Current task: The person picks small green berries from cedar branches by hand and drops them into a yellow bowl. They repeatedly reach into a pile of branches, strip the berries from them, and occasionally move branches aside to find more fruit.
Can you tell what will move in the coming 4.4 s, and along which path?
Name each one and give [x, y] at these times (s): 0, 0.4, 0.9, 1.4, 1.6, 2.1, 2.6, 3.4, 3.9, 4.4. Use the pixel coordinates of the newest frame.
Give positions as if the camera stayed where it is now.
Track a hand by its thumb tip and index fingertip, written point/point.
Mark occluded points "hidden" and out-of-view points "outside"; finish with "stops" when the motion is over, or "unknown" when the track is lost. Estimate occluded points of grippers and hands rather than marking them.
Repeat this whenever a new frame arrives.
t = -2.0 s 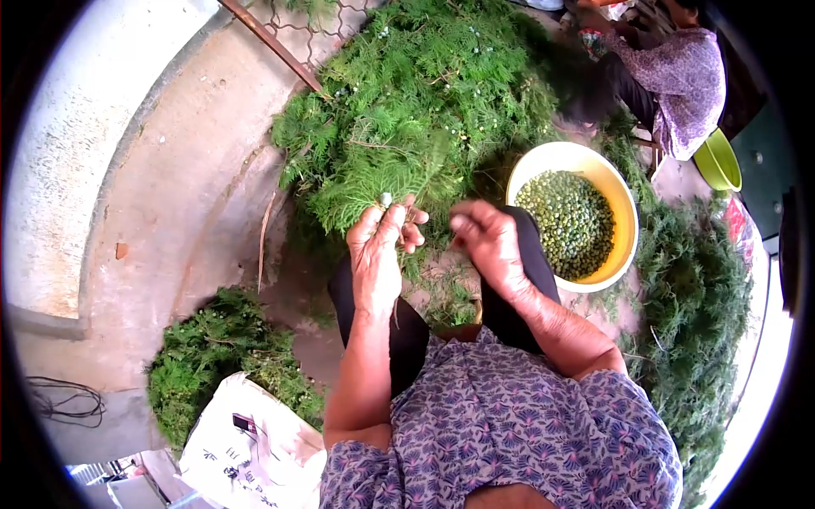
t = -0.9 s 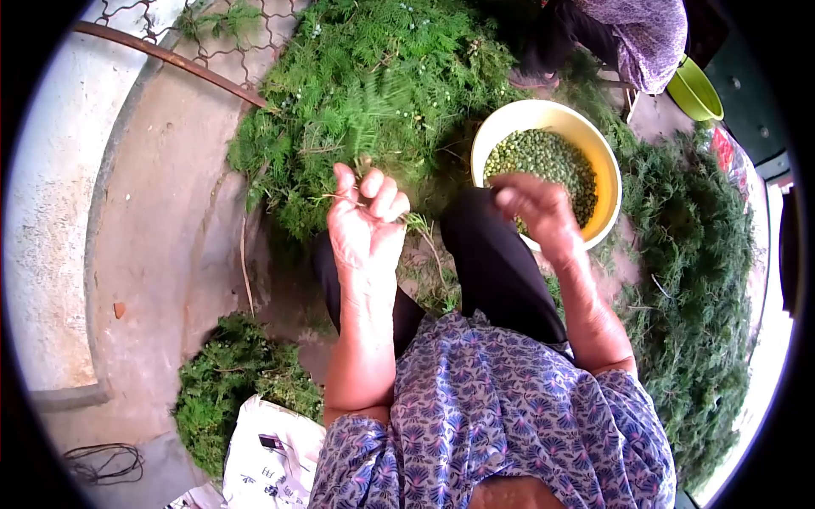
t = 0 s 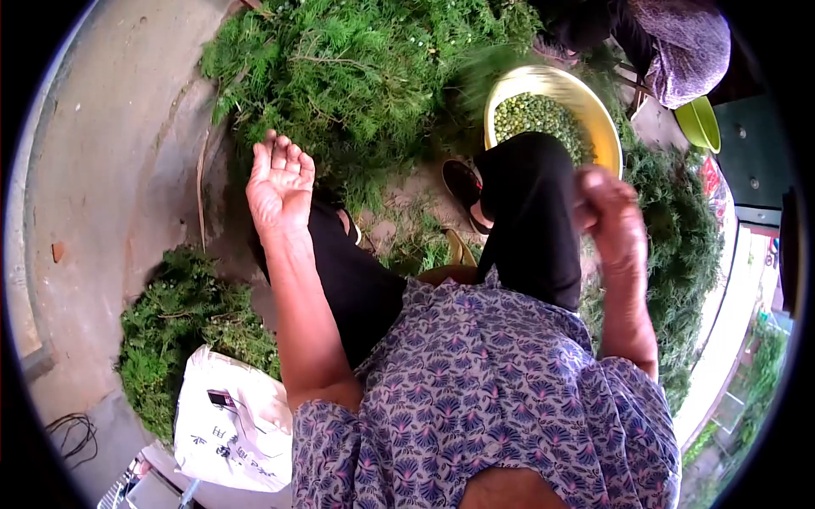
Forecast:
left hand: [255, 146]/[271, 136] [224, 168]/[239, 152] [221, 187]/[232, 172] [229, 113]/[237, 110] [246, 83]/[256, 81] [227, 95]/[240, 86] [222, 103]/[235, 92] [230, 93]/[241, 85] [223, 100]/[233, 90] [234, 80]/[243, 76]
right hand: [591, 173]/[579, 174] [670, 195]/[668, 185] [571, 142]/[567, 128] [446, 103]/[441, 101] [429, 143]/[426, 147] [415, 172]/[423, 167] [386, 180]/[385, 177] [368, 156]/[367, 156] [342, 187]/[347, 183] [370, 144]/[369, 144]

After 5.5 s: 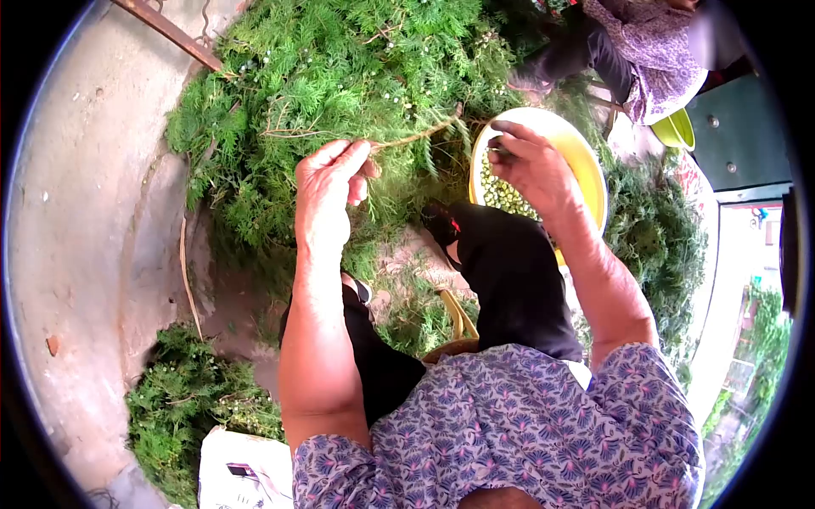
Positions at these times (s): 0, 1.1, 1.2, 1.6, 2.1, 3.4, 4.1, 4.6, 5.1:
thin cedar sprig: [401, 143] [444, 175] [439, 189] [653, 253] hidden hidden hidden hidden hidden
thin cedar sprig: hidden hidden hidden hidden hidden [215, 172] [238, 123] [256, 184] [665, 246]
left hand: [363, 145]/[372, 147] [405, 168]/[408, 170] [415, 178]/[418, 181] [267, 159]/[271, 156] [214, 176]/[221, 174] [200, 176]/[221, 163] [249, 148]/[251, 143] [228, 162]/[239, 158] [219, 169]/[225, 166]
right hand: [508, 137]/[499, 131] [503, 175]/[504, 141] [482, 195]/[477, 183] [659, 277]/[656, 278] [472, 182]/[466, 180] [287, 264]/[265, 251] [314, 214]/[306, 179] [358, 190]/[357, 181] [665, 289]/[664, 295]

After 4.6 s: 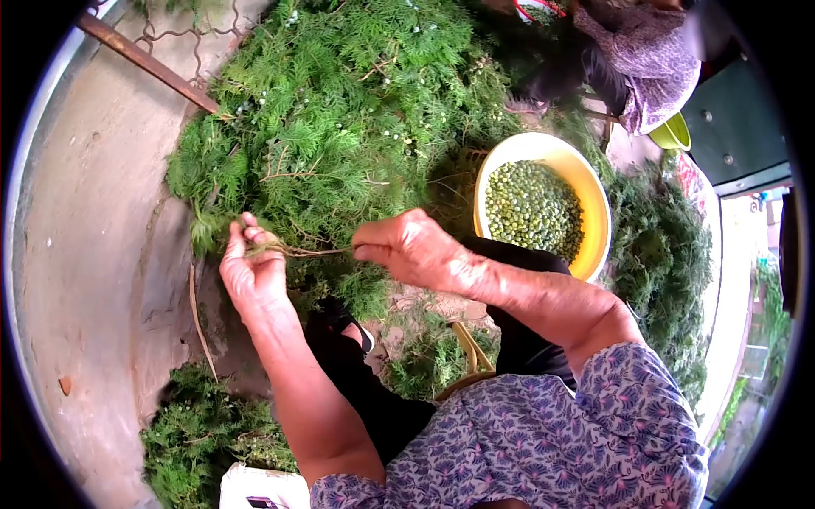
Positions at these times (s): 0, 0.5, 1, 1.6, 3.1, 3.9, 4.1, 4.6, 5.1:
thin cedar sprig: [265, 247] [670, 256] hidden hidden hidden hidden hidden hidden hidden
small leafy cedar sprig: hidden hidden hidden hidden [321, 142] [319, 181] [339, 176] [361, 186] [374, 246]
left hand: [234, 221]/[245, 217] [225, 228]/[231, 224] [251, 218]/[259, 207] [277, 201]/[283, 191] [298, 189]/[301, 187] [315, 180]/[335, 181] [335, 192]/[340, 187] [334, 202]/[342, 192] [373, 255]/[383, 253]
right hand: [369, 251]/[367, 242] [673, 298]/[672, 304] [505, 182]/[502, 178] [457, 126]/[461, 118] [341, 140]/[336, 134] [339, 241]/[339, 231] [349, 273]/[326, 242] [588, 130]/[572, 125] [372, 199]/[380, 208]

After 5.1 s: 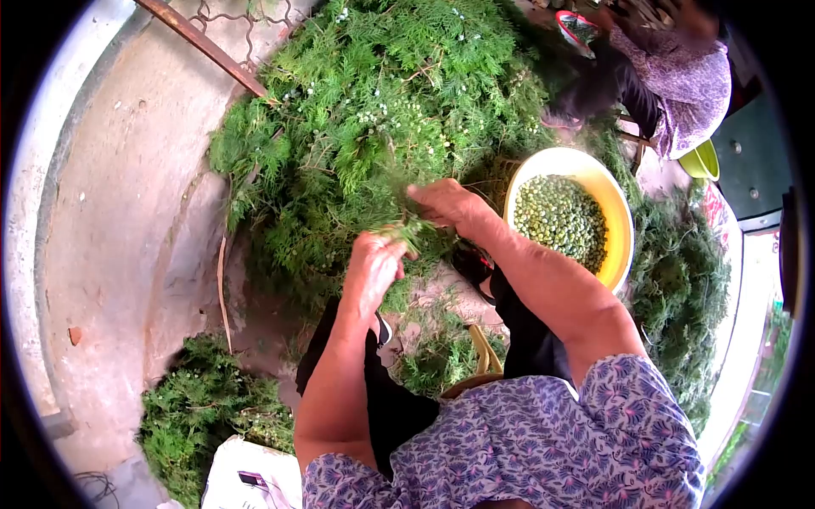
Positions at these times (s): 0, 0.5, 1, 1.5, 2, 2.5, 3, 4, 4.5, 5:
large forked cedar branch: hidden [390, 162] [396, 326] [396, 449] [393, 419] [416, 418] [426, 408] [474, 391] stops
left hand: [406, 241]/[415, 240] [419, 295]/[417, 282] [288, 354]/[337, 317] [334, 423]/[347, 406] [337, 415]/[347, 424] [376, 418]/[368, 424] [392, 410]/[387, 412] [398, 398]/[368, 384] [556, 386]/[555, 369] [561, 369]/[559, 363]
right hand: [409, 191]/[415, 201] [408, 180]/[401, 160] [499, 265]/[456, 261] [507, 424]/[483, 410] [498, 387]/[494, 373] [466, 365]/[466, 356] [468, 365]/[470, 348] [551, 393]/[544, 358] [600, 333]/[593, 327] [579, 389]/[588, 357]

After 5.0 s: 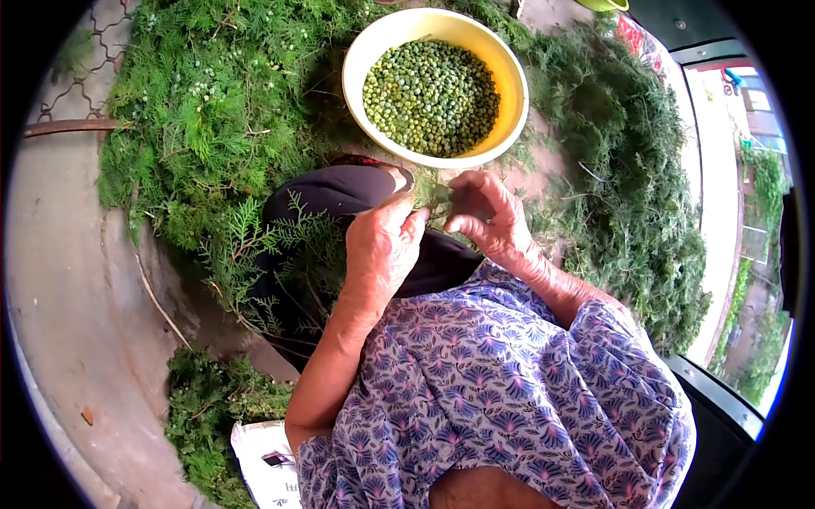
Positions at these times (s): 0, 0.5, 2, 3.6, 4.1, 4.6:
large forked cedar branch: [287, 261] [287, 261] [177, 344] [220, 256] hidden hidden
small cedar twig: [430, 197] [395, 207] hidden hidden hidden hidden
left hand: [422, 215]/[415, 208] [402, 206]/[394, 196] [95, 375]/[94, 379] [162, 279]/[159, 252] [145, 303]/[143, 289] [136, 296]/[136, 285]
right hand: [448, 231]/[451, 188] [408, 203]/[402, 184] [261, 346]/[268, 363] [334, 216]/[324, 196] [644, 165]/[649, 156] [426, 60]/[421, 37]

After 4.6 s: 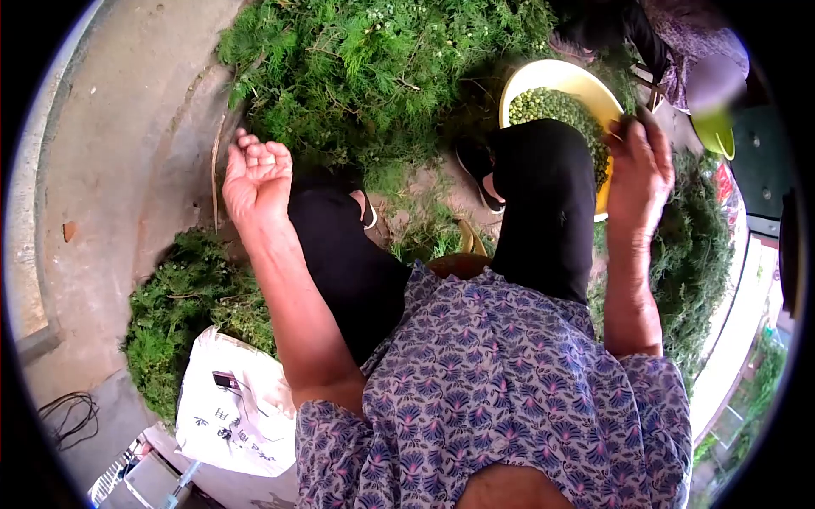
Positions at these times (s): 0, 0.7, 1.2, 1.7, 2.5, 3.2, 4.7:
small cedar sprig with berries: hidden hidden [390, 151] [356, 80] [403, 42] [425, 23] hidden
left hand: [230, 141]/[240, 130] [232, 91]/[243, 84] [229, 98]/[240, 85] [323, 69]/[327, 60] [397, 42]/[398, 41] [412, 25]/[416, 26] [330, 7]/[366, 11]
right hand: [634, 129]/[635, 111] [386, 165]/[389, 162] [391, 148]/[392, 150] [365, 73]/[363, 79] [403, 37]/[401, 39] [425, 15]/[425, 15] [569, 27]/[558, 34]

